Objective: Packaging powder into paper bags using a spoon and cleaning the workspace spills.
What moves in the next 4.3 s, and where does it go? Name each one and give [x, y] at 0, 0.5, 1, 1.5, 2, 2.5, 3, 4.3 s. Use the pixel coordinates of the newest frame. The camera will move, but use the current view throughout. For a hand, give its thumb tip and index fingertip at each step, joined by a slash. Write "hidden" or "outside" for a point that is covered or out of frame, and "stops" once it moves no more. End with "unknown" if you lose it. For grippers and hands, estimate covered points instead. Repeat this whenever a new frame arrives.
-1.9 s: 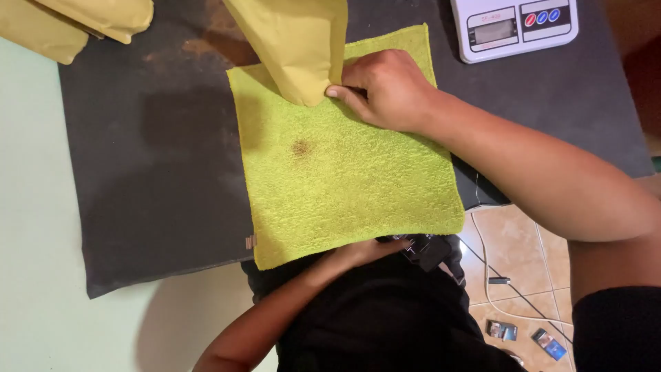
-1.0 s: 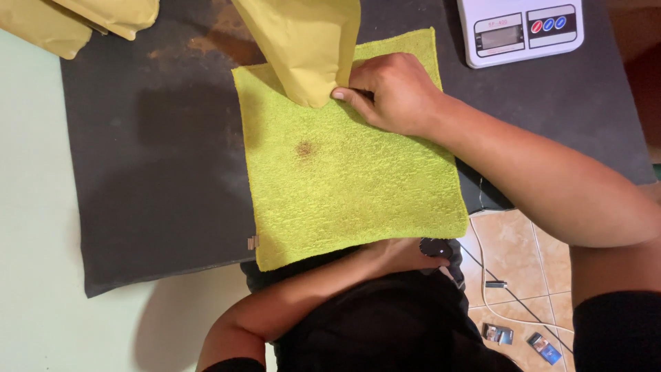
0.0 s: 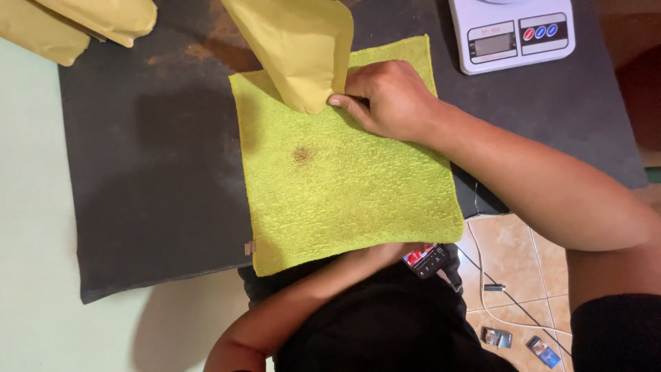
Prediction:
kraft paper pouch: [299, 48] [301, 45] [303, 42] [287, 34] [278, 66] [223, 47] [233, 20] outside
left hand: [434, 267]/[418, 252] [429, 262]/[419, 237] [430, 265]/[425, 229] [427, 268]/[427, 217] [330, 165]/[326, 136] outside/[190, 9] outside outside
right hand: [331, 98]/[358, 109] [333, 96]/[363, 109] [335, 95]/[357, 106] [329, 96]/[354, 111] [326, 109]/[363, 123] [297, 53]/[300, 21] outside/[314, 11] outside

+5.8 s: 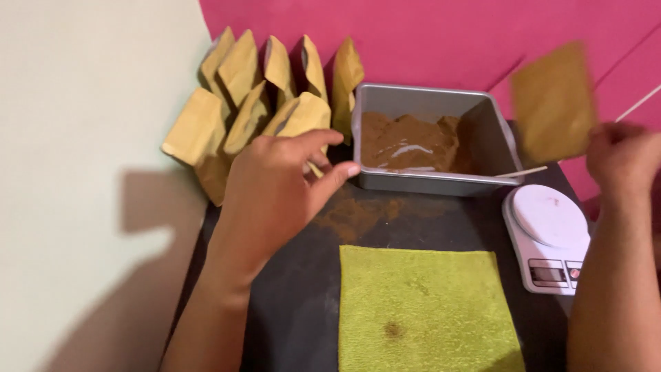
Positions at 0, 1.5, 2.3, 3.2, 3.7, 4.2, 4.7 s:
kraft paper pouch: [554, 103] [364, 161] [414, 116] [410, 138] [417, 136] [429, 137] [445, 158]
left hand: [358, 173]/[345, 139] [339, 119]/[301, 80] [368, 125]/[326, 69] [363, 120]/[319, 67] [331, 110]/[330, 93] [321, 121]/[333, 117] [349, 132]/[354, 129]
right hand: [599, 127]/[601, 131] [427, 239]/[411, 189] [455, 193]/[463, 197] [456, 213]/[469, 220] [473, 203]/[489, 214] [504, 197]/[505, 196] [565, 206]/[452, 167]

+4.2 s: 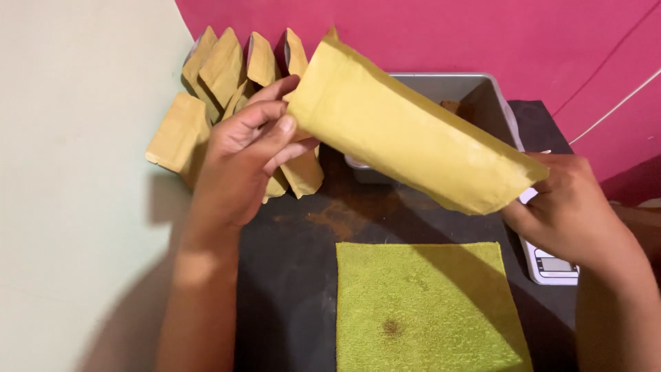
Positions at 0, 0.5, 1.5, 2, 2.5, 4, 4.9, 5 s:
kraft paper pouch: [408, 132] [422, 155] [385, 169] [338, 171] [333, 177] [336, 172] [348, 175] [347, 176]
white plastic spoon: [518, 160] [518, 160] [518, 160] [500, 164] [489, 167] [407, 115] [386, 124] [388, 121]
left hand: [293, 122]/[307, 117] [327, 130]/[334, 127] [363, 149]/[295, 89] [367, 179]/[330, 101] [363, 185]/[322, 100] [364, 182]/[319, 107] [373, 183]/[327, 114] [373, 184]/[328, 114]
right hand: [500, 189]/[501, 188] [554, 203]/[440, 161] [411, 223]/[409, 153] [458, 165]/[484, 122] [510, 146]/[517, 154] [438, 115]/[438, 120] [408, 112]/[427, 136] [413, 110]/[448, 124]

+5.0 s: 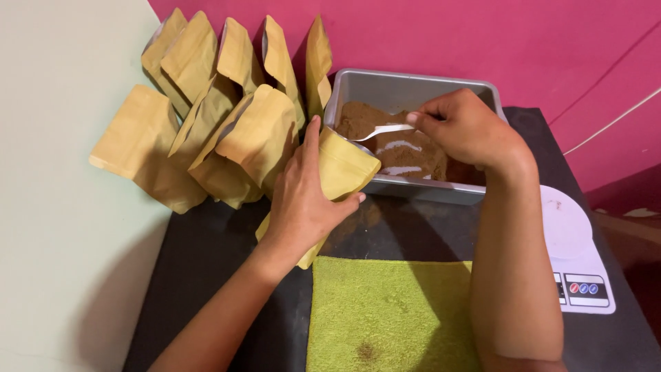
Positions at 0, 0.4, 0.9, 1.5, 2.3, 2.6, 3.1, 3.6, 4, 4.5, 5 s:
white plastic spoon: [380, 130] [386, 140] [416, 96] [383, 162] [384, 134] [383, 129] [388, 127] [400, 130] [407, 125] [395, 115] [376, 107]
left hand: [361, 196]/[314, 117] [362, 192]/[313, 112] [353, 181]/[302, 110] [364, 188]/[312, 117] [368, 190]/[318, 122] [367, 188]/[316, 121] [365, 189]/[317, 120] [362, 193]/[319, 117] [365, 189]/[320, 116] [357, 179]/[309, 103] [355, 180]/[310, 106]
right hand: [409, 116]/[446, 136] [406, 129]/[408, 143] [454, 97]/[459, 115] [390, 150]/[392, 162] [410, 122]/[403, 133] [421, 114]/[415, 122] [429, 113]/[420, 123] [432, 121]/[428, 137] [434, 116]/[443, 143] [447, 110]/[434, 119] [422, 103]/[408, 99]

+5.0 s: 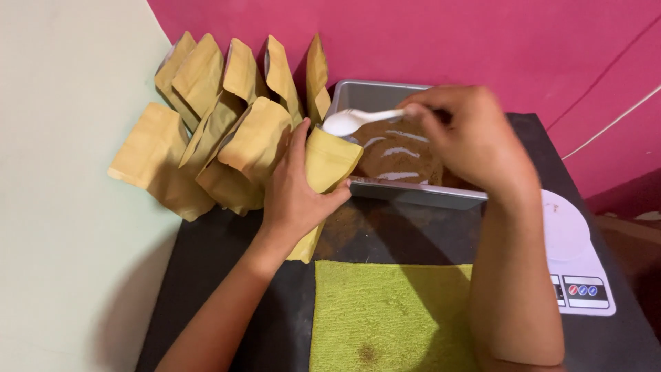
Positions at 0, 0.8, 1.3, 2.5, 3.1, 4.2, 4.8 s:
kraft paper pouch: [323, 181] [286, 181] [297, 184] [290, 184] [279, 182] [273, 185] [273, 184]
white plastic spoon: hidden [362, 173] [366, 140] hidden [186, 236] [213, 208] [244, 204]
left hand: [349, 186]/[306, 117] [315, 168]/[274, 102] [331, 190]/[298, 122] [319, 177]/[274, 114] [308, 174]/[264, 110] [304, 173]/[259, 109] [300, 173]/[260, 108]
right hand: [409, 113]/[396, 109] [390, 156]/[388, 166] [423, 127]/[420, 135] [417, 135]/[413, 143] [383, 148]/[380, 154] [369, 146]/[380, 161] [401, 143]/[390, 150]

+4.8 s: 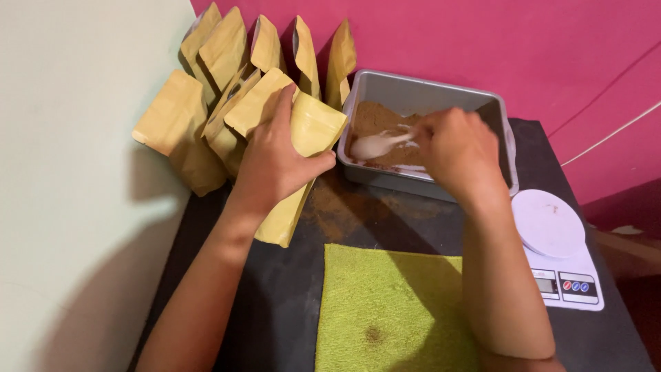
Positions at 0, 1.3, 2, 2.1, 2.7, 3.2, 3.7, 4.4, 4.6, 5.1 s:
kraft paper pouch: [302, 163] [309, 162] [324, 165] [326, 168] [310, 170] [312, 169] [329, 182] [369, 191] [389, 201] [430, 210]
white plastic spoon: [384, 143] [401, 147] [510, 133] [510, 140] [642, 196] stops
gray plastic tub of brown powder: [427, 135] [427, 135] [427, 135] [427, 135] [429, 136] [482, 132] [502, 139] [559, 173] stops
left hand: [330, 154]/[295, 86] [334, 161]/[305, 91] [354, 167]/[320, 84] [358, 172]/[324, 88] [346, 172]/[303, 66] [355, 175]/[297, 55] [371, 187]/[322, 69] [410, 192]/[345, 91] [426, 205]/[356, 97] [453, 252]/[407, 144]
right hand: [428, 134]/[414, 140] [449, 132]/[436, 144] [550, 119]/[550, 128] [551, 129]/[549, 136] [418, 179]/[422, 177] [498, 166]/[493, 167] [524, 174]/[528, 168] [464, 250]/[462, 196] [379, 270]/[393, 211] [386, 230]/[395, 191]

